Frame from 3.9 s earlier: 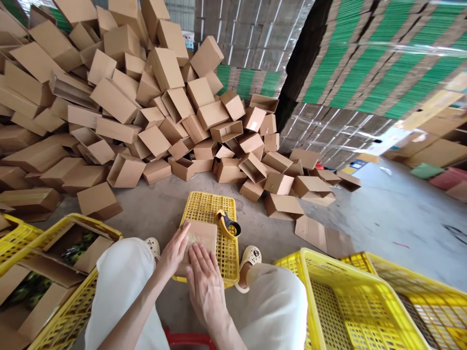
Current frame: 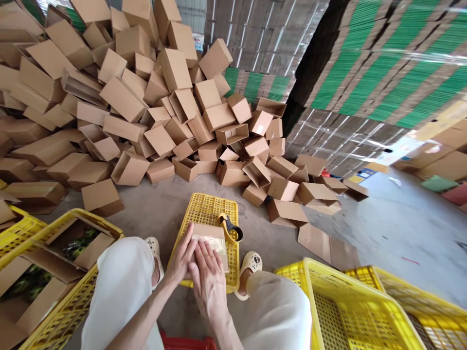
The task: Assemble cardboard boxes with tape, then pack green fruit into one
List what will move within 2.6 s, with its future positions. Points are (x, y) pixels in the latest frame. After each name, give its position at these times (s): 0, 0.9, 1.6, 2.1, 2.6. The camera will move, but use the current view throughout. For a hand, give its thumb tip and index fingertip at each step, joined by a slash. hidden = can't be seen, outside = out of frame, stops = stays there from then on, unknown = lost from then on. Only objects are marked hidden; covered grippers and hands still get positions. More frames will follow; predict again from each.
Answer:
taped cardboard box: (207, 248) (212, 259) (204, 261) (200, 264) (211, 264)
right hand: (193, 263)/(196, 241) (228, 260)/(229, 244) (229, 261)/(219, 251) (226, 263)/(225, 259) (229, 265)/(239, 257)

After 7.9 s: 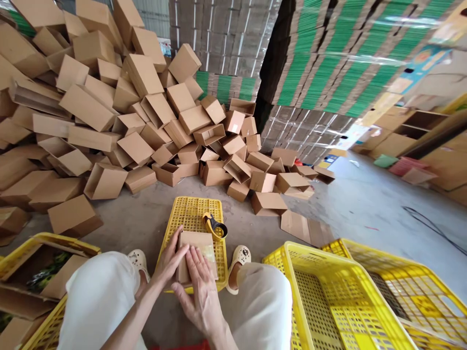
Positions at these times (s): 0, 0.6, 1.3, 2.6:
taped cardboard box: (197, 255) (177, 263) (179, 258) (188, 251)
left hand: (184, 240)/(182, 227) (168, 239)/(171, 227) (178, 232)/(180, 222) unknown
right hand: (176, 286)/(187, 252) (190, 264)/(201, 233) (199, 256)/(202, 240) (197, 262)/(201, 246)

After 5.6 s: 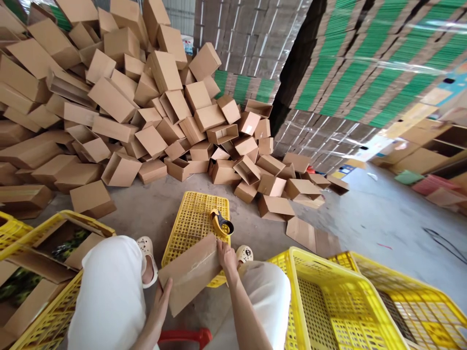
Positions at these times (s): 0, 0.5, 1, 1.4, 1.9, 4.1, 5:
taped cardboard box: hidden (195, 256) (198, 255) (196, 256) (195, 254) (207, 249) (195, 255)

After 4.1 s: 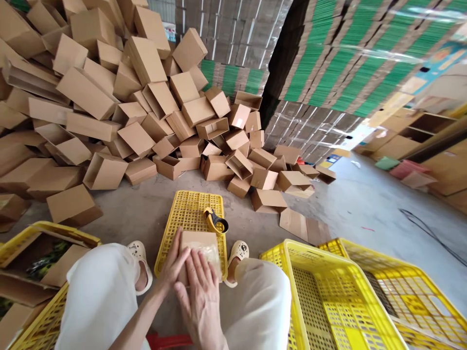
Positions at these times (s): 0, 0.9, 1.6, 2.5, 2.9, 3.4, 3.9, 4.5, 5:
taped cardboard box: (200, 255) (187, 262) (190, 267) (191, 264) (194, 263) (196, 263) (195, 262) (189, 259) (186, 260)
left hand: (181, 246)/(178, 230) (186, 243)/(181, 227) (192, 244)/(189, 233) (191, 239)/(189, 231) (195, 238)/(193, 230) (196, 238)/(193, 230) (194, 239)/(192, 229) (185, 244)/(186, 227) (184, 245)/(185, 229)
right hand: (178, 283)/(188, 253) (200, 255)/(205, 234) (213, 254)/(208, 241) (208, 258)/(209, 238) (208, 263)/(209, 244) (210, 261)/(210, 246) (209, 264)/(219, 241) (201, 255)/(215, 235) (198, 257)/(213, 235)

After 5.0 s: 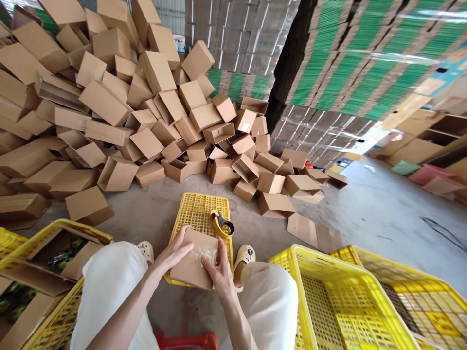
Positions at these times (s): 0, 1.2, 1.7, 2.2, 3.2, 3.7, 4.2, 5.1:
taped cardboard box: (194, 259) (195, 259) (195, 260) (196, 257) (193, 261) (198, 258) (193, 258) (193, 244)
left hand: (192, 243)/(192, 228) (192, 242)/(193, 229) (195, 237)/(193, 229) (198, 236)/(193, 227) (191, 237)/(187, 230) (197, 235)/(193, 228) (194, 234)/(190, 227) (209, 255)/(207, 235)
right hand: (206, 256)/(219, 236) (207, 256)/(220, 237) (205, 256)/(217, 238) (211, 260)/(216, 245) (216, 258)/(208, 254) (216, 262)/(216, 268) (211, 270)/(212, 259) (217, 233)/(211, 227)

